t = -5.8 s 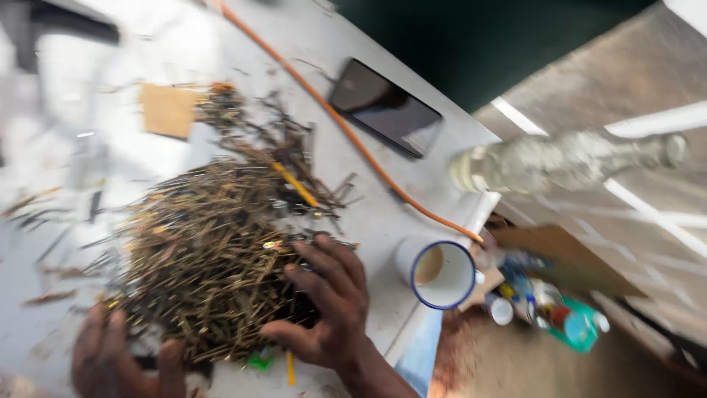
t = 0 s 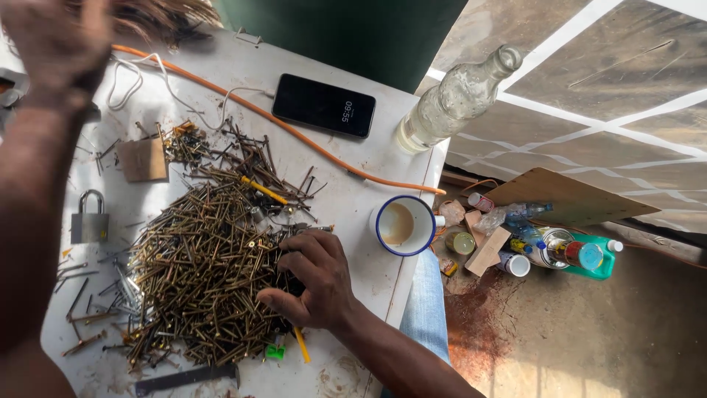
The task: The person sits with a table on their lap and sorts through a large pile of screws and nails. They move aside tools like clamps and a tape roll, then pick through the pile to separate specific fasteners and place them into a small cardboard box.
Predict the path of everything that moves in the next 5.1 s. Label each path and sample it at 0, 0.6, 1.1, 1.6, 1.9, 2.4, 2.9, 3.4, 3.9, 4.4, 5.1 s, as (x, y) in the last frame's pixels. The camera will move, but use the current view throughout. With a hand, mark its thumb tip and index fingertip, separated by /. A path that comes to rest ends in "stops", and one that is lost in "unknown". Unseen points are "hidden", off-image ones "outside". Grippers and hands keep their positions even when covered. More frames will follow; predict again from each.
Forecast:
metal padlock: (90, 221) (90, 221) (90, 221) (90, 221) (90, 221) (90, 221) (90, 221) (90, 221) (104, 216) (119, 210) (140, 202)
thin white charging cable: (237, 91) (253, 110) (262, 94) (254, 56) (234, 87) stops
left hand: outside (268, 100)/(266, 91) (271, 97)/(269, 78) (261, 89)/(256, 47) (228, 196)/(216, 153) outside outside outside outside outside outside
right hand: (261, 296)/(284, 271) (263, 283)/(281, 256) (340, 348)/(348, 342) (334, 348)/(346, 331) (335, 346)/(347, 335) (335, 340)/(344, 341) (259, 344)/(272, 330) (162, 317)/(138, 297) (52, 313)/(21, 277) (109, 282)/(115, 263) (188, 354)/(181, 343)

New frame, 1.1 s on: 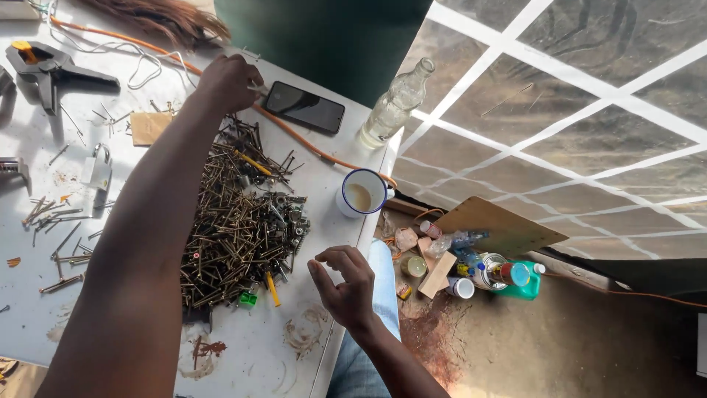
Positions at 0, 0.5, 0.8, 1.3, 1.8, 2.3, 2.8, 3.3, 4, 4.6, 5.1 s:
flat dark metal bar: (192, 315) (192, 315) (192, 315) (192, 315) (192, 315) (155, 316) (160, 311) (163, 307) (162, 314) (145, 299) (115, 299)
metal padlock: (97, 171) (97, 171) (97, 171) (97, 171) (97, 171) (97, 171) (110, 166) (124, 160) (143, 157) stops
thin white charging cable: (256, 90) (256, 59) (234, 82) stops
left hand: (261, 96)/(261, 83) (259, 82)/(258, 52) (235, 136)/(231, 102) (144, 329)/(129, 327) (185, 330)/(117, 333) (183, 329)/(117, 330) (181, 329)/(113, 330) (183, 327)/(116, 324) (193, 324)/(126, 326) (191, 316)/(170, 308) (159, 330)/(131, 329)
right hand: (311, 262)/(317, 262) (305, 270)/(315, 263) (306, 269)/(315, 267) (306, 268)/(313, 271) (245, 258)/(257, 247) (154, 246)/(138, 223) (48, 237)/(27, 200) (104, 219)/(111, 205) (182, 264)/(178, 254) (262, 305)/(276, 294) (232, 282)/(244, 288)

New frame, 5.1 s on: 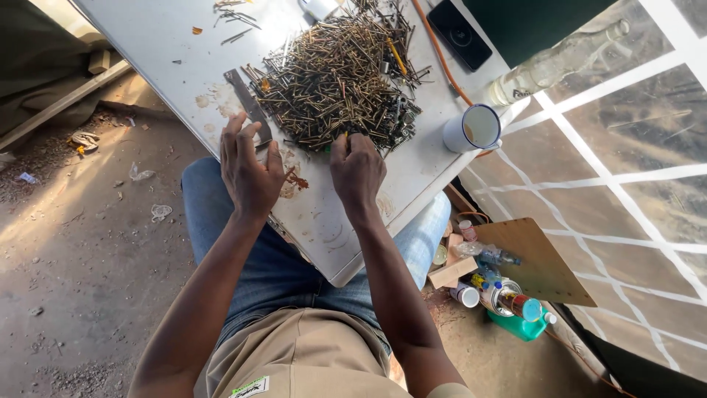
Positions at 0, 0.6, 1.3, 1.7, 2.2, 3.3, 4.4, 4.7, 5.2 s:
flat dark metal bar: (247, 104) (243, 102) (183, 43) (197, 51) stops
small open cardboard box: outside outside outside outside outside (246, 156) (225, 124) stops
left hand: (272, 142)/(260, 126) (267, 138)/(253, 143) (211, 76)/(194, 79) (120, 10)/(78, 2) outside (282, 193)/(231, 176) (253, 172)/(201, 154) (330, 248)/(310, 234) (320, 211)/(308, 204)
right hand: (342, 139)/(344, 152) (342, 156)/(360, 151) (344, 161)/(356, 154) (346, 177)/(356, 168) (343, 167)/(352, 163) (363, 162)/(365, 160) (356, 171)/(365, 158) (407, 176)/(419, 170) (432, 157)/(446, 150)

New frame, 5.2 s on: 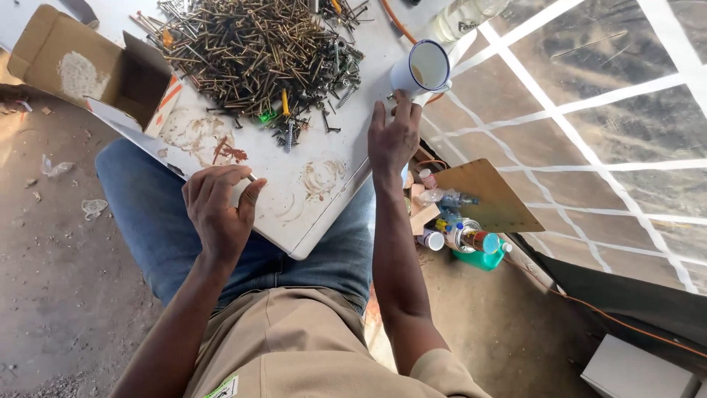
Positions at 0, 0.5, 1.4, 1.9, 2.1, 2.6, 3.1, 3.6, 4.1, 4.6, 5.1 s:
left hand: (263, 178)/(248, 172) (262, 169)/(252, 167) (313, 130)/(309, 112) (327, 84)/(323, 61) (309, 71)/(310, 56) (274, 35)/(272, 31) (236, 115)/(240, 103) (251, 128)/(251, 111) (243, 132)/(251, 117) (228, 138)/(231, 124) (241, 151)/(233, 155)
right hand: (381, 103)/(395, 93) (367, 118)/(371, 111) (342, 85)/(350, 86) (370, 79)/(365, 89) (372, 81)/(367, 92) (351, 13)/(346, 38) (325, 37)/(327, 37) (258, 94)/(273, 67) (300, 118)/(300, 105) (307, 137)/(310, 123) (322, 134)/(324, 139)

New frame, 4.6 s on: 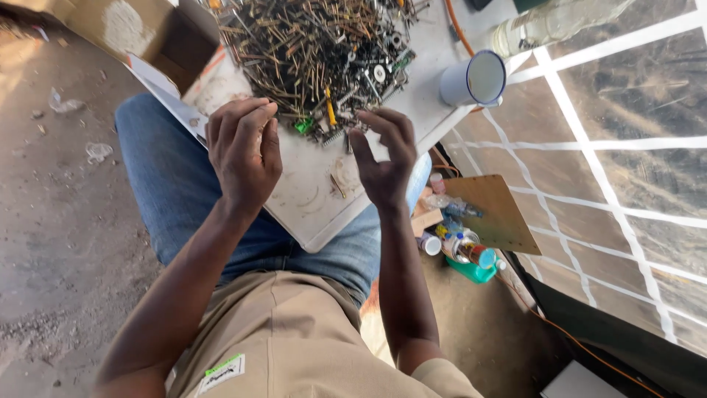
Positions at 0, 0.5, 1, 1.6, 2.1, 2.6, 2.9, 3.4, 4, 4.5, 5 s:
handful of small dark screws: hidden hidden hidden hidden hidden (238, 132) (301, 168) (312, 180) (311, 179) stops
left hand: (269, 117)/(276, 103) (280, 132)/(271, 136) (281, 122)/(271, 127) (285, 124)/(274, 124) (273, 119)/(272, 121) (259, 120)/(256, 116) (305, 153)/(317, 144) (307, 157)/(332, 157) (303, 155)/(321, 155) (292, 150)/(325, 148) (296, 155)/(314, 151)
right hand: (351, 130)/(358, 116) (365, 128)/(365, 133) (387, 136)/(387, 134) (367, 128)/(366, 121) (380, 129)/(382, 117) (380, 125)/(381, 121) (374, 119)/(380, 118) (380, 127)/(382, 128) (375, 131)/(371, 124) (373, 130)/(373, 121) (365, 163)/(372, 151)

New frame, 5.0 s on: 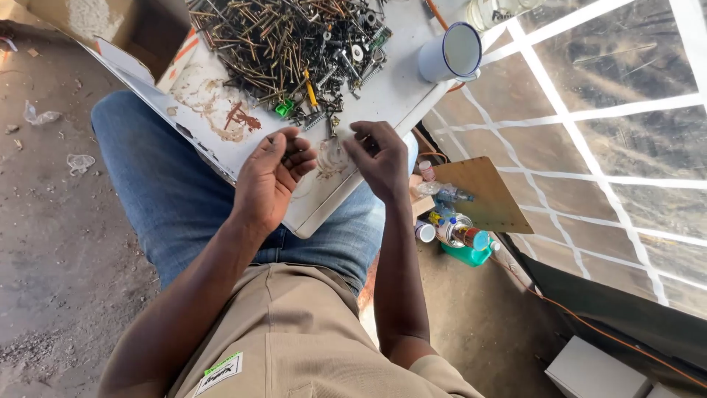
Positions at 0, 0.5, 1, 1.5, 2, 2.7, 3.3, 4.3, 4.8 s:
handful of small dark screws: (288, 160) (262, 159) (266, 154) stops
left hand: (276, 136)/(294, 132) (241, 135)/(268, 142) (244, 132)/(272, 137) (248, 135)/(276, 138) (253, 130)/(283, 126) (251, 131)/(280, 128) (254, 133)/(282, 126) (255, 131)/(281, 133) (252, 129)/(280, 132)
right hand: (346, 140)/(352, 128) (346, 109)/(346, 109) (346, 91)/(351, 88) (323, 108)/(321, 105) (305, 113)/(306, 109) (300, 109)/(303, 110) (304, 109)/(306, 114) (298, 120)/(303, 118) (290, 120)/(304, 115)

